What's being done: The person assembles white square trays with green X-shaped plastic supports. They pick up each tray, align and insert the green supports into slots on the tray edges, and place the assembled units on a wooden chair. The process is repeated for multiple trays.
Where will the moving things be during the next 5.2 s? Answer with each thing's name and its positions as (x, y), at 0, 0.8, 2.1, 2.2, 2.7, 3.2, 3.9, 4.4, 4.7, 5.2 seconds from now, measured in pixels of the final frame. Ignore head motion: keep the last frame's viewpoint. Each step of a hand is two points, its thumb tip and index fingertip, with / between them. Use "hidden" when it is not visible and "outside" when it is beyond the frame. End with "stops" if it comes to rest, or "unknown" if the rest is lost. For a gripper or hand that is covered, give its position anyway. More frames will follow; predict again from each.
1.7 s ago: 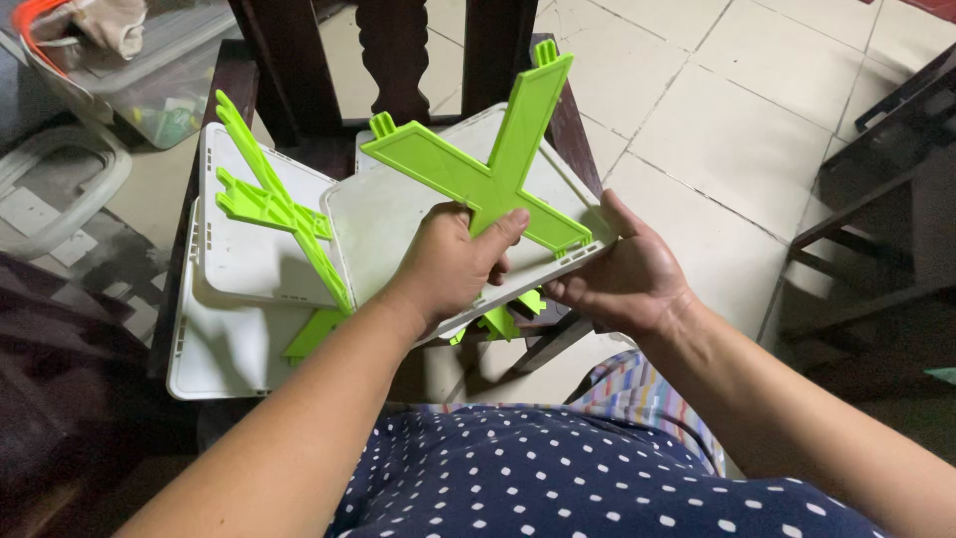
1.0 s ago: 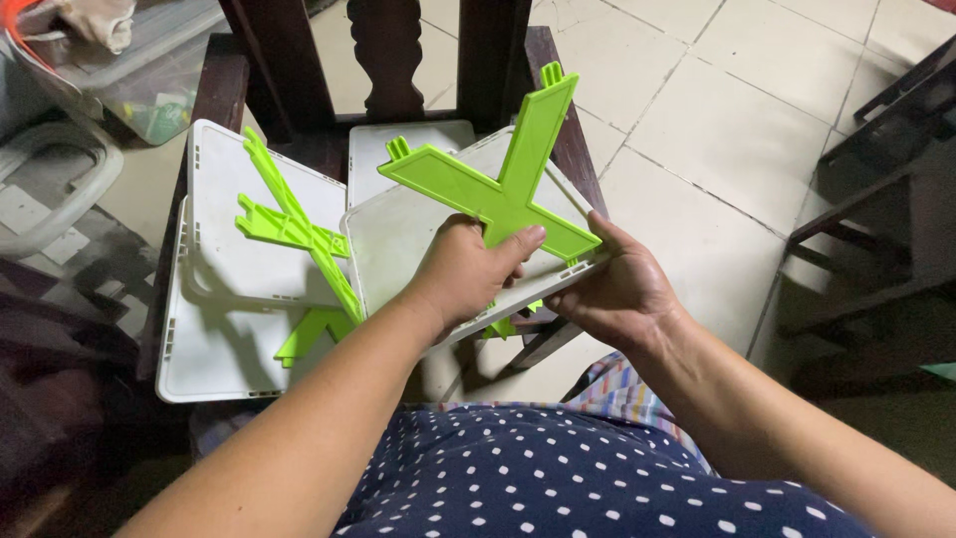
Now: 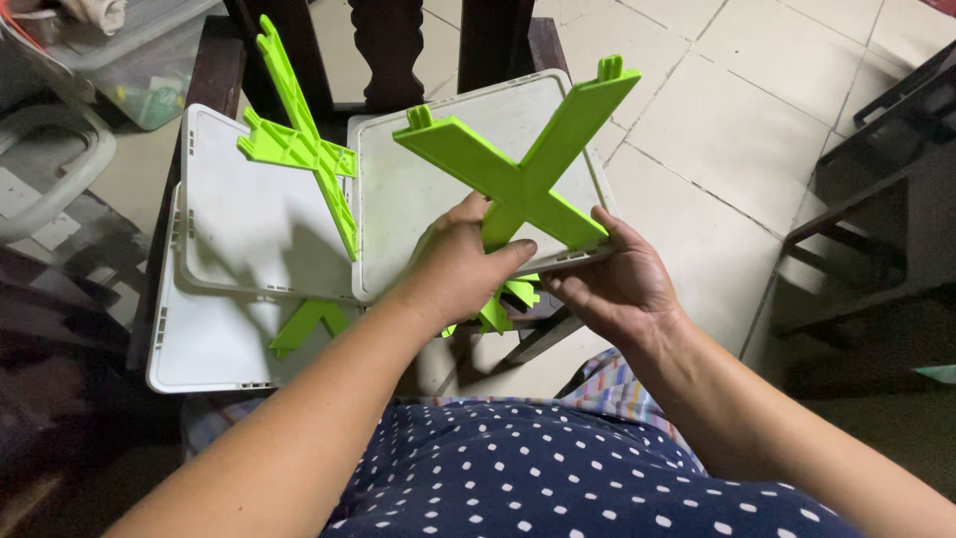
white plastic tray: (478, 187) (480, 189) (468, 237) (467, 233) (471, 229) (481, 230) (481, 221) (496, 204) (506, 207) (496, 229)
green X-shaped support: (520, 191) (508, 179) (474, 165) (469, 164) (482, 184) (504, 205) (493, 189) (447, 144) (470, 174) (470, 215)
green X-shaped support: (317, 154) (312, 156) (287, 231) (291, 224) (298, 215) (317, 224) (309, 201) (338, 188) (303, 123) (366, 269)
left hand: (530, 248)/(511, 197) (511, 245)/(503, 224) (489, 183)/(495, 211) (489, 184)/(495, 196) (498, 219)/(501, 217) (522, 239)/(519, 226) (506, 225)/(503, 212) (444, 205)/(424, 167) (405, 207)/(419, 183) (452, 142)/(448, 131)
right hand: (599, 208)/(557, 219) (596, 209)/(565, 218) (612, 185)/(551, 189) (614, 186)/(555, 186) (619, 189)/(559, 193) (620, 199)/(562, 206) (613, 195)/(555, 205) (631, 179)/(580, 191) (647, 168)/(590, 170) (634, 181)/(576, 187)

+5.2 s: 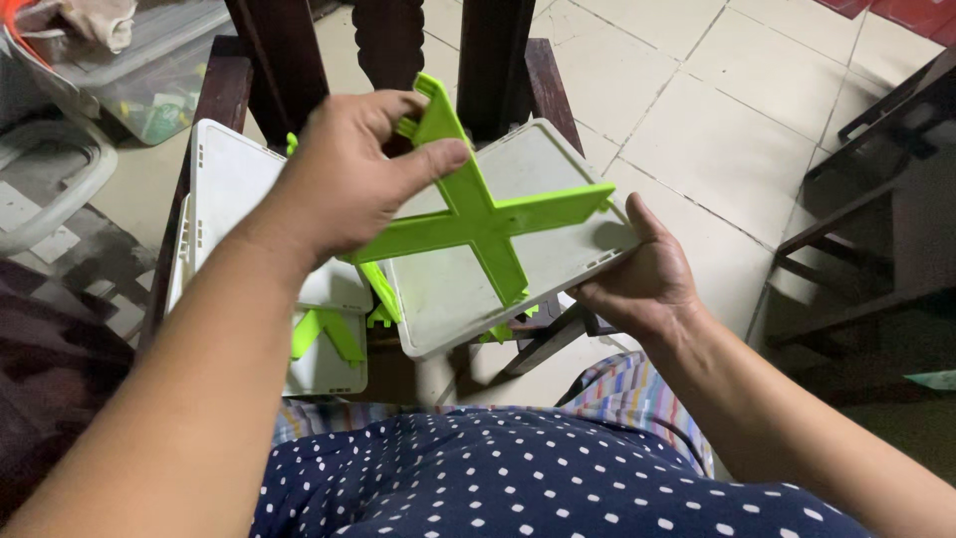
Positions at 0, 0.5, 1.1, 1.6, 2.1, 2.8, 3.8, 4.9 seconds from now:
white plastic tray: (500, 239) (489, 254) (483, 258) (482, 263) (494, 266) (497, 273) (497, 283) (509, 261)
green X-shaped support: (481, 223) (479, 266) (479, 244) (486, 244) (525, 223) (536, 244) (532, 234) (531, 248)
green X-shaped support: (373, 276) (345, 286) (337, 279) (355, 292) (328, 210) (330, 223) (350, 253) (342, 215)
left hand: (467, 153)/(461, 143) (516, 197)/(495, 185) (510, 167)/(483, 156) (529, 177)/(506, 150) (573, 198)/(543, 150) (574, 209)/(558, 192) (516, 231)/(524, 194) (487, 246)/(480, 219)
right hand: (634, 194)/(578, 200) (616, 200)/(556, 208) (614, 205)/(552, 214) (593, 223)/(549, 225) (604, 253)/(563, 237) (604, 254)/(566, 248) (598, 273)/(567, 250) (607, 262)/(569, 250)

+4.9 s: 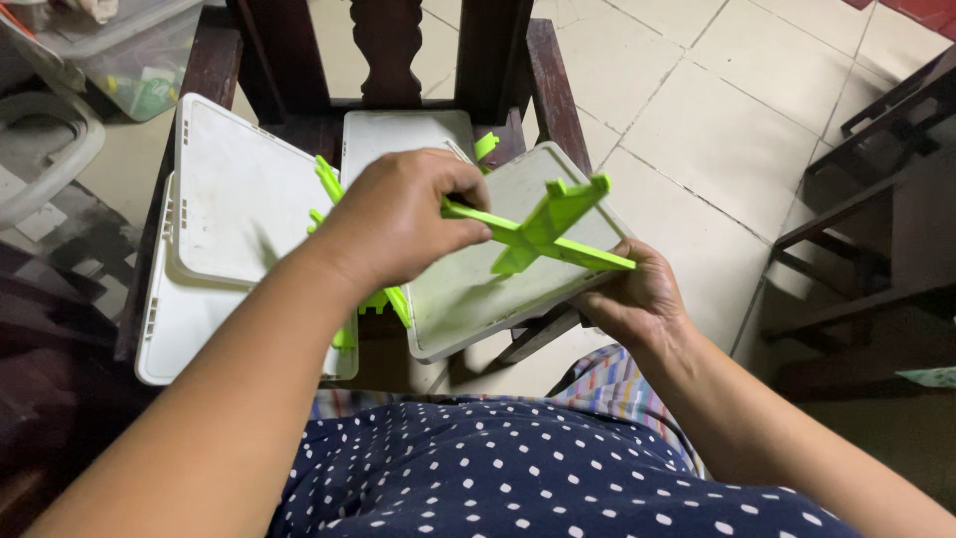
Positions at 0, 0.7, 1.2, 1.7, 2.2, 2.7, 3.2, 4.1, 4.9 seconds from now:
white plastic tray: (508, 251) (482, 243) (454, 235) (449, 237) (450, 238) (450, 229) (456, 234) (457, 248) (467, 234)
green X-shaped support: (530, 239) (510, 214) (507, 203) (488, 186) (498, 187) (502, 192) (492, 197) (510, 210) (508, 189)
green X-shaped support: (336, 202) (304, 230) (263, 231) (255, 215) (262, 221) (265, 209) (271, 217) (281, 242) (280, 228)
left hand: (485, 236)/(478, 208) (492, 218)/(495, 184) (543, 221)/(546, 191) (527, 203)/(544, 193) (536, 204)/(550, 192) (538, 206)/(554, 192) (531, 211)/(550, 199) (548, 234)/(565, 215) (544, 217)/(563, 198)
right hand: (607, 253)/(569, 240) (614, 202)/(558, 202) (601, 187)/(529, 191) (612, 181)/(531, 181) (609, 184)/(532, 183) (613, 183)/(542, 180) (615, 187)/(546, 183) (608, 195)/(542, 202) (623, 163)/(536, 181)

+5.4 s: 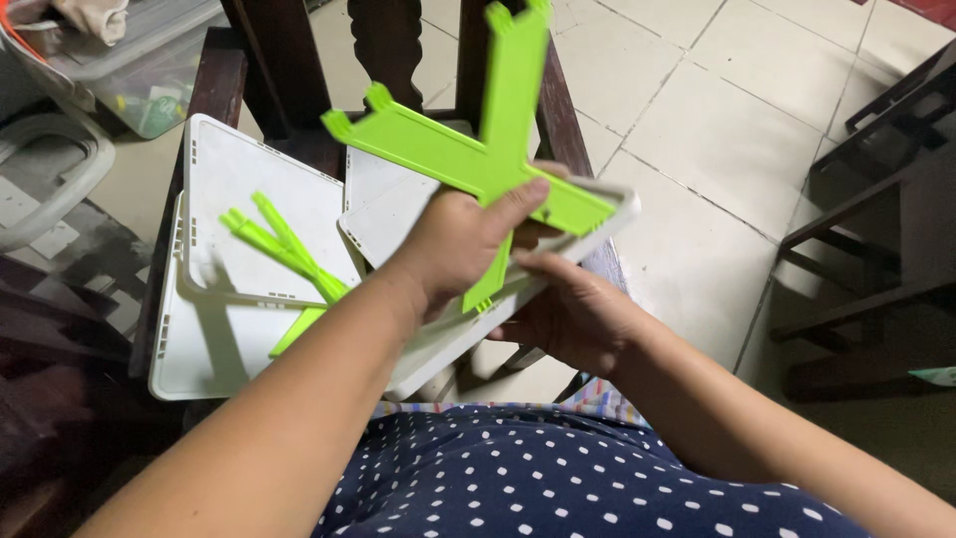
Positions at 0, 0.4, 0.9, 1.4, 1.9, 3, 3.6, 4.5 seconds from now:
white plastic tray: (485, 262) (510, 230) (506, 220) (506, 227) (517, 255) (531, 246) (525, 237) (522, 214)
green X-shaped support: (502, 175) (606, 141) (605, 165) (595, 172) (567, 170) (520, 235) (519, 195) (460, 178)
green X-shaped support: (306, 265) (333, 153) (340, 147) (353, 159) (341, 185) (367, 257) (342, 251) (481, 349)
left hand: (545, 182)/(572, 178) (530, 243)/(522, 244) (509, 267)/(504, 260) (514, 272)/(510, 273) (509, 257)/(499, 258) (515, 300)/(484, 319) (513, 274)/(491, 296) (507, 213)/(493, 266)
right hand: (525, 254)/(489, 260) (570, 236)/(539, 240) (559, 247)/(526, 254) (560, 256)/(531, 262) (550, 259)/(516, 266) (545, 287)/(517, 280) (554, 261)/(520, 252) (552, 260)/(550, 232)

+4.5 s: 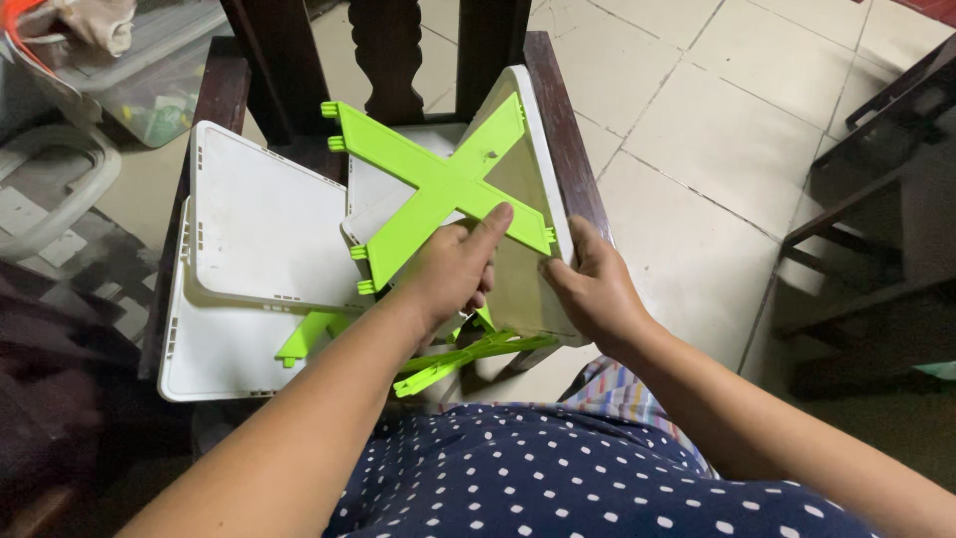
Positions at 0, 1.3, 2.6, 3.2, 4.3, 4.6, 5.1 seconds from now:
white plastic tray: (515, 217) (516, 184) (479, 193) (497, 190) (485, 292) (479, 307) (446, 268)
green X-shaped support: (453, 182) (449, 173) (441, 230) (463, 217) (564, 187) (572, 197) (504, 141)
green X-shaped support: (478, 351) (525, 314) (510, 358) (506, 351) (505, 377) (530, 373) (563, 268)
left hand: (500, 216)/(488, 269) (528, 257)/(519, 259) (468, 239)/(478, 265) (493, 225)/(500, 253) (389, 277)/(364, 279) (374, 276)/(403, 283) (360, 273)/(385, 263)
right hand: (547, 262)/(544, 233) (539, 224)/(541, 203) (516, 251)/(560, 224) (538, 246)/(567, 225) (564, 270)/(552, 276) (568, 284)/(554, 298) (614, 255)/(539, 281)

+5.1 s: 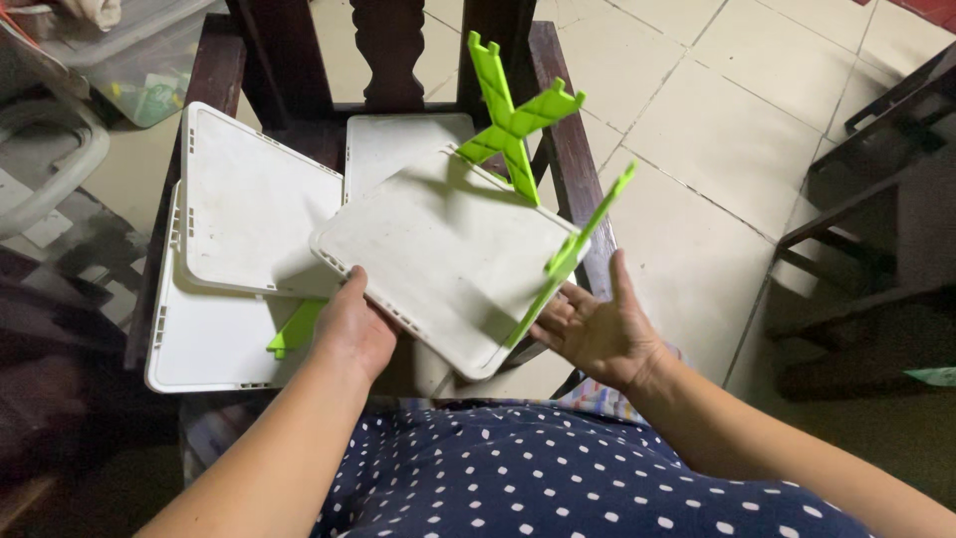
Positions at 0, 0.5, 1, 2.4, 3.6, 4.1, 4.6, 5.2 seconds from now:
white plastic tray: (445, 260) (476, 231) (505, 218) (552, 207) stops
green X-shaped support: (506, 130) (480, 101) (471, 89) (537, 81) stops
green X-shaped support: (565, 262) (603, 186) (621, 152) (677, 158) stops
green X-shaped support: (300, 323) (300, 323) (300, 323) (316, 314) (333, 312) (452, 195) (489, 233) (506, 220)
left hand: (358, 263)/(383, 254) (418, 276)/(428, 271) (417, 283)/(430, 278) (279, 339)/(280, 316) (247, 286)/(261, 309) (375, 177)/(375, 162) (463, 156)/(463, 158) (477, 169)/(479, 163)
right hand: (617, 250)/(540, 274) (550, 295)/(534, 292) (578, 278)/(557, 290) (587, 270)/(578, 282) (592, 273)/(582, 284) (592, 272)/(582, 283) (592, 274)/(584, 281) (592, 284)/(578, 285)

